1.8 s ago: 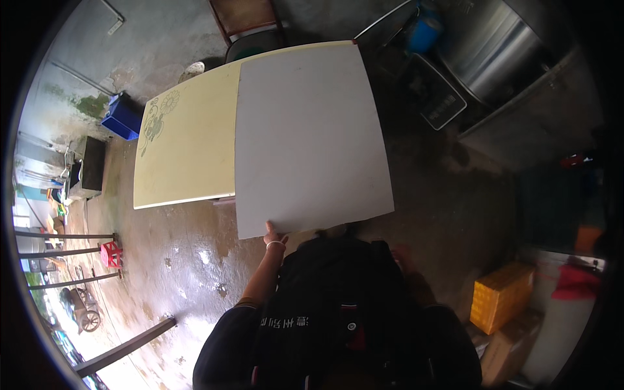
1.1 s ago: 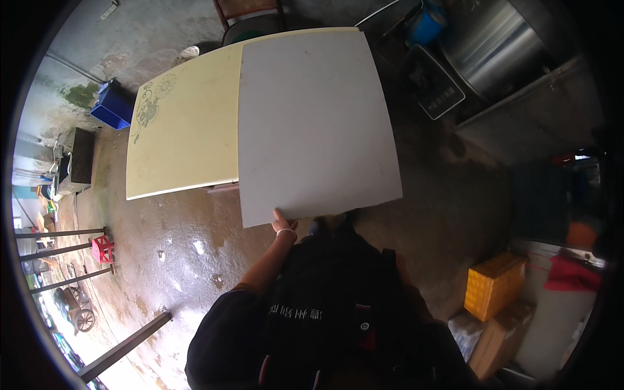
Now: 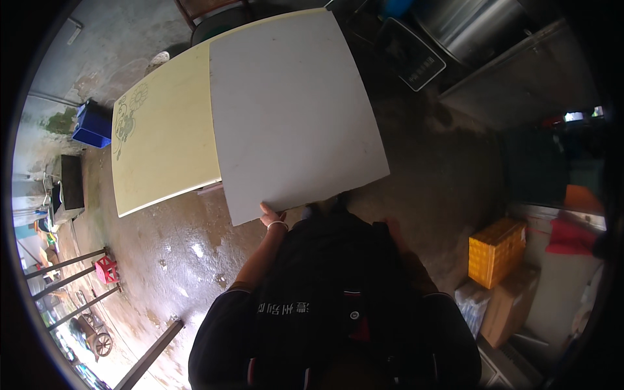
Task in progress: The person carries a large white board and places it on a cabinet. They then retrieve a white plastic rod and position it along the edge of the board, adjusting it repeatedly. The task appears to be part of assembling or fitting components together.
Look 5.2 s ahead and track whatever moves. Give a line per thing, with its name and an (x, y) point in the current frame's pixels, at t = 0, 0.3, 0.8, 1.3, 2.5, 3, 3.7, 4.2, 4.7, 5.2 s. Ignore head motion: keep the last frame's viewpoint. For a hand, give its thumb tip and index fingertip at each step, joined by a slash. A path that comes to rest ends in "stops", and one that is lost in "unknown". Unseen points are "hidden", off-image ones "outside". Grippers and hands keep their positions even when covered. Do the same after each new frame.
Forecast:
large white board: (294, 112) (294, 112) (291, 111) (287, 111) (294, 114) (294, 114) (291, 110) (291, 94) stops
left hand: (259, 202)/(271, 205) (259, 201)/(270, 205) (257, 201)/(269, 202) (255, 198)/(271, 202) (263, 202)/(275, 208) (265, 202)/(278, 208) (261, 207)/(267, 211) (334, 216)/(335, 220) (381, 178)/(379, 184) (460, 122)/(456, 126)
right hand: (380, 220)/(383, 222) (380, 220)/(384, 223) (373, 226)/(376, 228) (377, 220)/(377, 227) (375, 236)/(377, 241) (373, 234)/(377, 238) (397, 242)/(399, 247) (433, 262)/(433, 264) (442, 251)/(438, 256) (465, 241)/(464, 244)

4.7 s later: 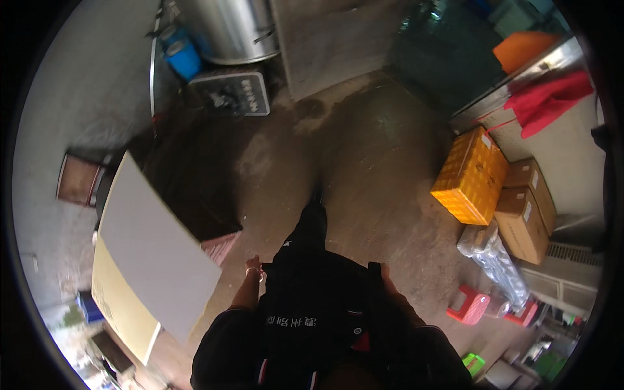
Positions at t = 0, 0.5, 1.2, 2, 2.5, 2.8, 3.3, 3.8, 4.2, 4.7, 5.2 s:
left hand: (255, 248)/(259, 252) (296, 124)/(296, 131) (369, 91)/(371, 93) (424, 31)/(419, 33) (419, 23)/(416, 27) (417, 18)/(416, 22) (409, 12)/(407, 15) (412, 0)/(410, 3) (445, 32)/(446, 37) (443, 28)/(444, 32) (434, 21)/(435, 24)
right hand: (372, 262)/(374, 266) (396, 232)/(396, 236) (449, 148)/(451, 150) (465, 76)/(466, 80) (471, 58)/(470, 59) (470, 50)/(469, 51) (459, 27)/(460, 30) (440, 9)/(441, 11) (428, 4)/(428, 5) (430, 8)/(430, 9) (429, 2)/(429, 3)

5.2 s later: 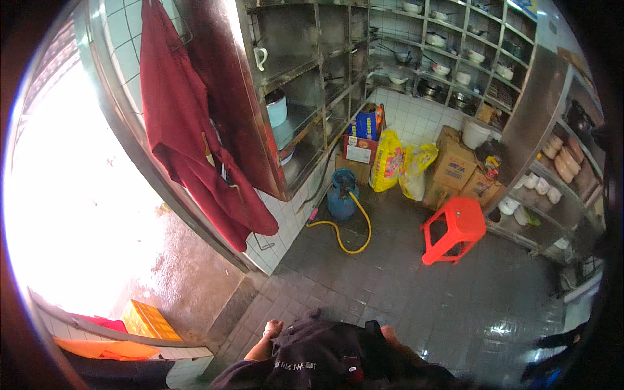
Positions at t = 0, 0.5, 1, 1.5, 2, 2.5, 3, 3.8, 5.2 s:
left hand: (282, 323)/(281, 327) (282, 325)/(280, 329) (271, 349)/(268, 354) (241, 329)/(241, 330) (211, 282)/(212, 284) (207, 305)/(208, 308) (230, 350)/(232, 354) (175, 335)/(178, 338) (126, 278)/(130, 282)
right hand: (373, 331)/(378, 333) (375, 332)/(380, 335) (360, 327)/(364, 332) (317, 269)/(318, 278) (204, 73)/(215, 65) (206, 35)/(207, 38) (168, 235)/(161, 225) (205, 272)/(208, 271) (147, 216)/(149, 217)

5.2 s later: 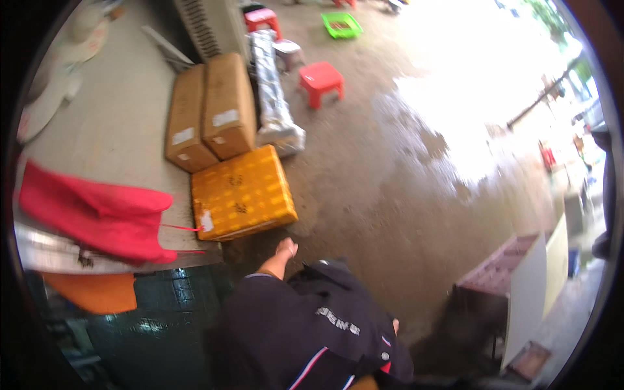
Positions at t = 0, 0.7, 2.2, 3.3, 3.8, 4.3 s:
white plastic rod: (170, 47) (170, 47) (170, 47) (173, 54) (182, 49) (197, 16)
left hand: (297, 246)/(291, 246) (332, 180)/(327, 183) (308, 90)/(307, 99) (161, 51)/(153, 59) (182, 51)/(185, 54) (191, 22)/(195, 24)
right hand: (386, 319)/(385, 320) (438, 216)/(435, 218) (366, 60)/(366, 62) (327, 60)/(329, 62) (333, 59)/(334, 62) (326, 63)/(326, 66)

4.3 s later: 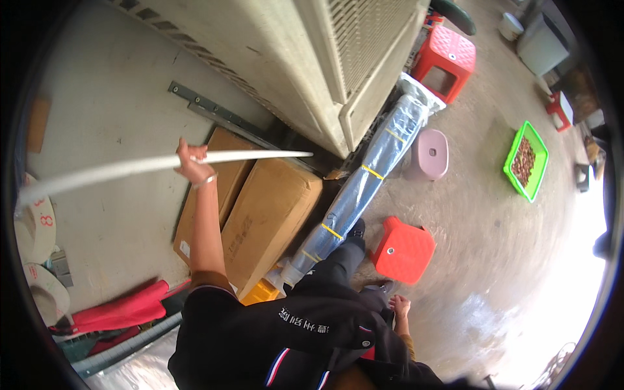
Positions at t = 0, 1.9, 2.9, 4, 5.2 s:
white plastic rod: (180, 161) outside outside outside outside
left hand: (182, 142)/(192, 157) outside outside outside outside
right hand: (396, 296)/(394, 295) outside outside outside outside

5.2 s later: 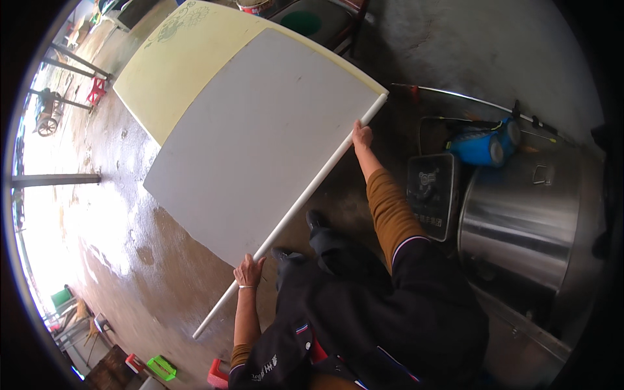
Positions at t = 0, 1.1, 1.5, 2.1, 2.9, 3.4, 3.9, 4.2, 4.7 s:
white plastic rod: (297, 205) (285, 232) (283, 232) (282, 232) (277, 230) (217, 176) (189, 121) (188, 114) (183, 138)
left hand: (264, 260)/(250, 263) (262, 262)/(248, 265) (264, 255)/(249, 258) (263, 255)/(251, 256) (255, 250)/(243, 253) (196, 214)/(187, 218) (162, 168)/(155, 171) stops
right hand: (357, 119)/(360, 130) (373, 104)/(374, 108) (372, 104)/(374, 107) (369, 105)/(377, 104) (362, 103)/(377, 93) (308, 86)/(303, 72) (262, 56)/(263, 42) (256, 52)/(257, 39) (274, 29)/(289, 20)

